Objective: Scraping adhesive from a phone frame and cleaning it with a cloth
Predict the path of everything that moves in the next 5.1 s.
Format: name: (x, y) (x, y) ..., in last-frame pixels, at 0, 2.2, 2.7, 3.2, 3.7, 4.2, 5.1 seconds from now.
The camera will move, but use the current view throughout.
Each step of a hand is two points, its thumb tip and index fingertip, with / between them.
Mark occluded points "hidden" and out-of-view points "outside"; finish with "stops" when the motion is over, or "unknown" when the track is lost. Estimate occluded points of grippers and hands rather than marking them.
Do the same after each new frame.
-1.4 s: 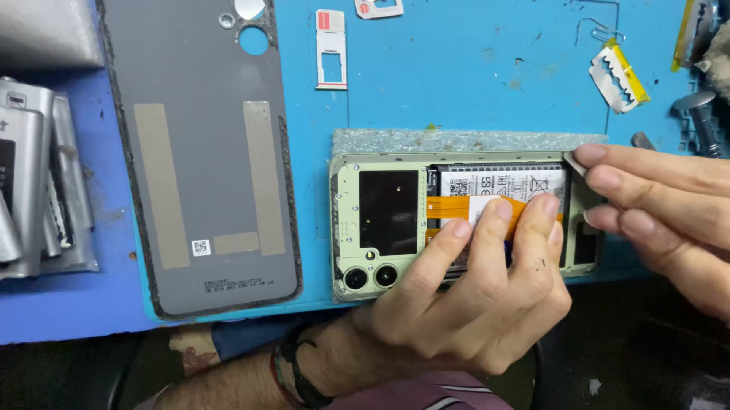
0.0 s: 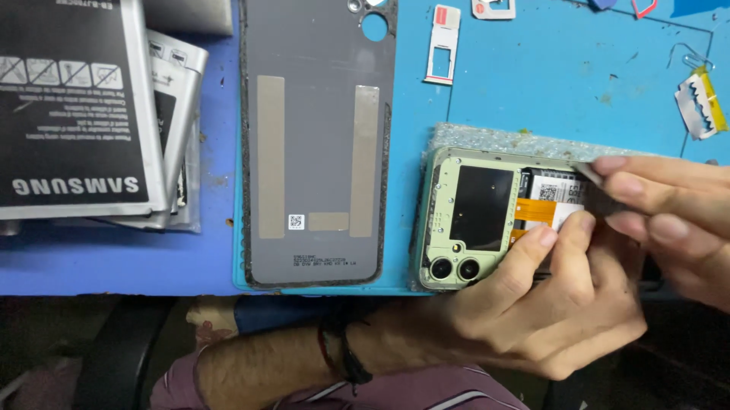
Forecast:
light green phone with open back: (542, 223) (495, 215) (489, 220) (544, 220) (584, 260) (598, 334) (578, 308)
silver metal scraper tool: (627, 208) hidden (526, 182) (643, 192) outside (717, 242) outside
left hand: (616, 265)/(608, 253) (572, 277)/(569, 256) (562, 286)/(568, 265) (625, 284)/(695, 263) (698, 248)/(693, 263) (605, 370)/(609, 358) (598, 320)/(593, 327)

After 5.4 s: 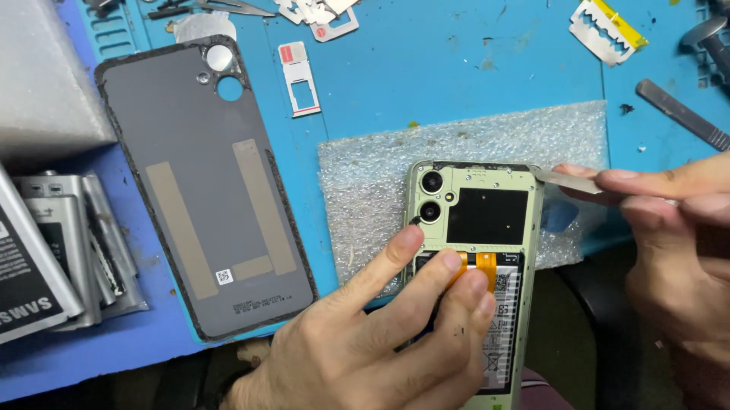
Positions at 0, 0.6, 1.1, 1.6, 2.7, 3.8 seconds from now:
silver metal scraper tool: (656, 198) (644, 199) (635, 186) (636, 184) (633, 191) (636, 193)
left hand: (483, 323)/(483, 316) (484, 309)/(480, 310) (472, 309)/(474, 310) (474, 310)/(469, 308) (469, 315)/(472, 316) (475, 322)/(474, 315)
right hand: (643, 179)/(630, 207) (657, 193)/(616, 191) (647, 173)/(610, 178) (637, 167)/(610, 172) (630, 177)/(656, 192) (628, 175)/(603, 186)

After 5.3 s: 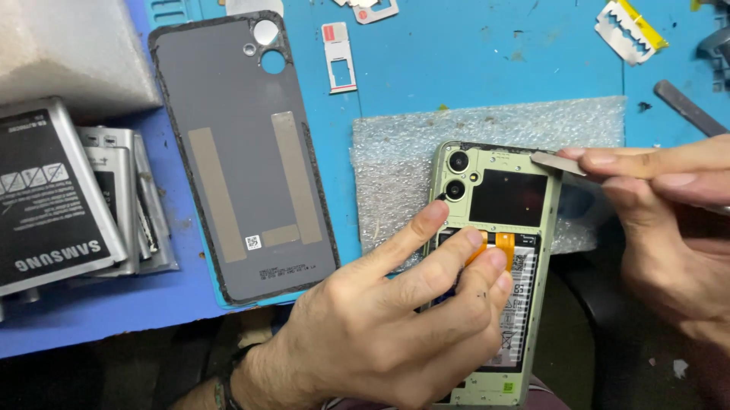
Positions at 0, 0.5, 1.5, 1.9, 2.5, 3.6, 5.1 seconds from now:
left hand: (499, 287)/(498, 292) (493, 301)/(499, 292) (492, 297)/(497, 286) (498, 288)/(499, 287) (492, 305)/(496, 290) (495, 296)/(496, 286) (482, 309)/(494, 290)
right hand: (617, 155)/(582, 165) (613, 167)/(585, 166) (609, 162)/(581, 166) (630, 167)/(611, 179) (622, 166)/(597, 162) (617, 158)/(593, 167) (620, 157)/(595, 167)

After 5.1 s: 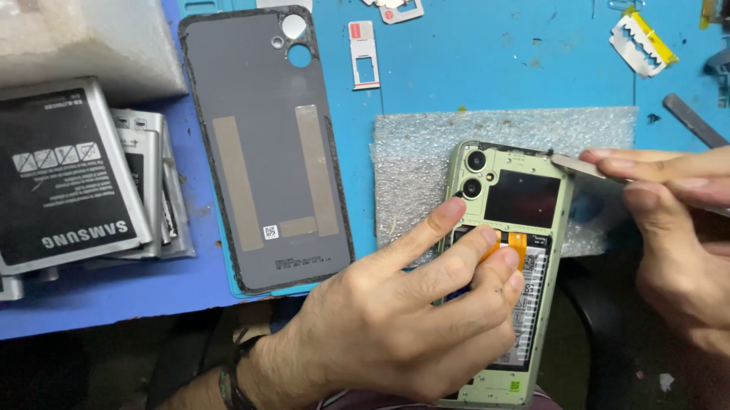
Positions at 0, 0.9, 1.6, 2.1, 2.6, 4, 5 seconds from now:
silver metal scraper tool: (652, 188) (638, 183) (643, 189) (637, 188) stops
right hand: (634, 166)/(607, 175) (614, 165)/(593, 166) (624, 167)/(596, 173) (616, 166)/(593, 174) (607, 173)/(585, 173) (610, 170)/(591, 173) (606, 168)/(591, 182)

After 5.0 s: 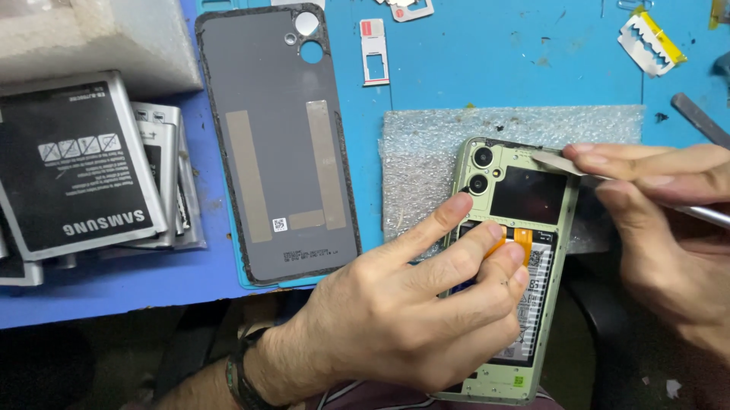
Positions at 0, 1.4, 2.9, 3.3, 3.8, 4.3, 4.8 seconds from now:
silver metal scraper tool: (636, 189) (639, 183) (622, 181) (631, 187) (633, 189) (627, 193) (624, 191)
left hand: (507, 294)/(513, 282) (501, 289)/(505, 289) (503, 287)/(500, 294) (503, 292)/(502, 297) (506, 284)/(500, 294) (506, 296)/(508, 288) (507, 295)/(510, 287)
right hand: (610, 166)/(594, 180) (609, 157)/(597, 177) (585, 147)/(569, 156) (605, 164)/(650, 182) (603, 160)/(590, 169) (592, 161)/(577, 167) (594, 159)/(577, 165)

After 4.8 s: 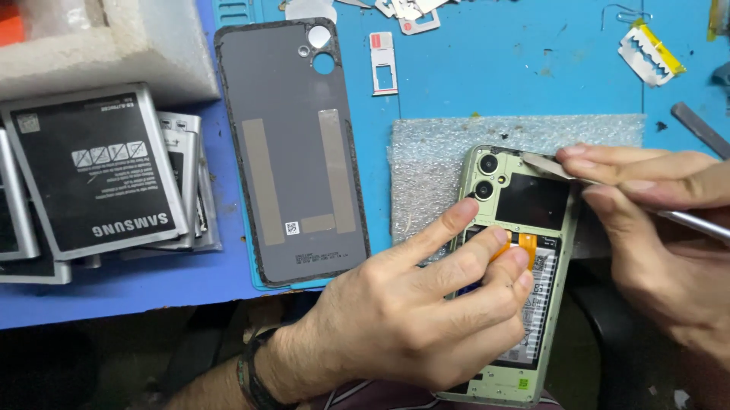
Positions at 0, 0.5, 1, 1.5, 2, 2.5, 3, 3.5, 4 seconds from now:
silver metal scraper tool: (627, 197) (624, 199) (630, 195) (627, 193) (630, 195) (614, 190) (611, 188) (596, 186) (594, 185)
left hand: (515, 296)/(517, 289) (510, 297)/(516, 287) (517, 289)/(513, 293) (511, 291)/(509, 294) (509, 288)/(507, 294) (504, 297)/(505, 295) (506, 294)/(505, 299) (502, 296)/(499, 300) (502, 295)/(501, 304)
right hand: (598, 166)/(581, 172) (593, 172)/(577, 170) (598, 163)/(585, 174) (593, 166)/(580, 167) (598, 168)/(582, 166) (586, 161)/(566, 161) (579, 162)/(563, 165) (560, 154)/(547, 158) (553, 149)/(544, 156)

